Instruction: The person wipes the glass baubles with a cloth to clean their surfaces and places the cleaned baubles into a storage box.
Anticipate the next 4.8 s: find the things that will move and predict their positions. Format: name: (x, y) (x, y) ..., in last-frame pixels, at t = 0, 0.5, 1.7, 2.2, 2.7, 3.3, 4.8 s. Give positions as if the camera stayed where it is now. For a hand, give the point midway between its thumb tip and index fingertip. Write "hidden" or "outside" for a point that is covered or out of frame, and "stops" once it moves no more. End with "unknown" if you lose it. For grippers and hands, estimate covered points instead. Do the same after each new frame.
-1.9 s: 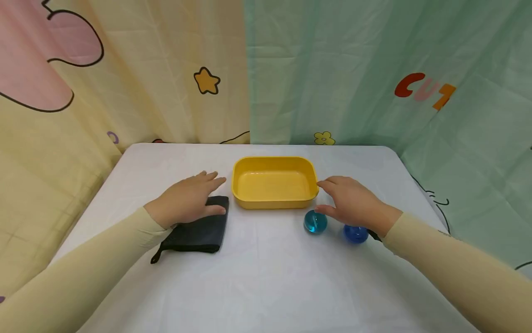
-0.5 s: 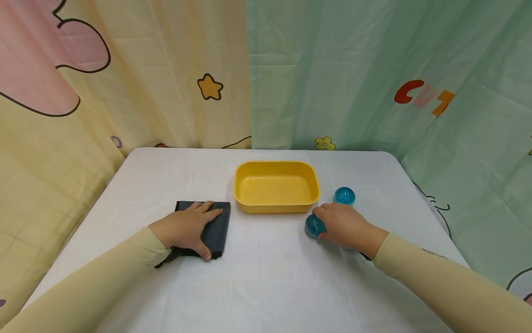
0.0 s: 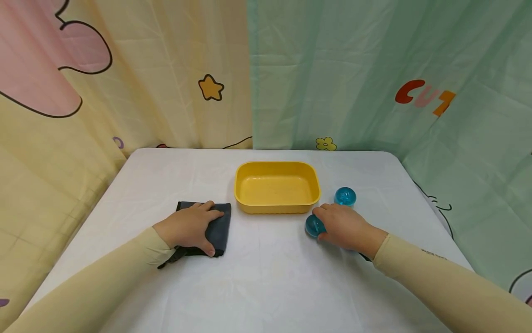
dark gray cleaning cloth: (210, 230) (213, 227) (265, 213) (261, 212) (257, 213) stops
teal glass bauble: (315, 226) (315, 226) (285, 199) (278, 200) (275, 204) stops
left hand: (217, 235) (215, 234) (270, 200) stops
right hand: (316, 229) (315, 230) (282, 204) (276, 204) stops

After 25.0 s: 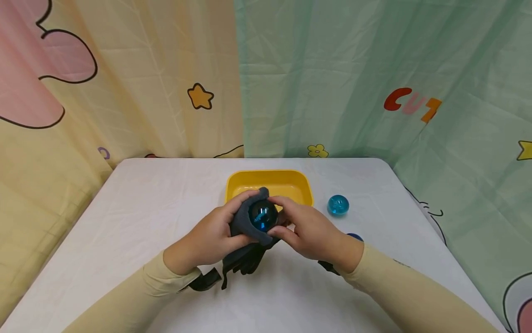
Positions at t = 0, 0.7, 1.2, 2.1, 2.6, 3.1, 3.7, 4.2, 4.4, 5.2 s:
dark gray cleaning cloth: (244, 227) (243, 229) (247, 236) stops
teal glass bauble: (263, 216) (263, 218) (267, 226) stops
left hand: (258, 215) (256, 217) (261, 226) stops
right hand: (265, 217) (266, 219) (265, 226) (269, 229) (264, 225) (266, 228) (263, 227) (263, 230) (263, 225) (264, 223)

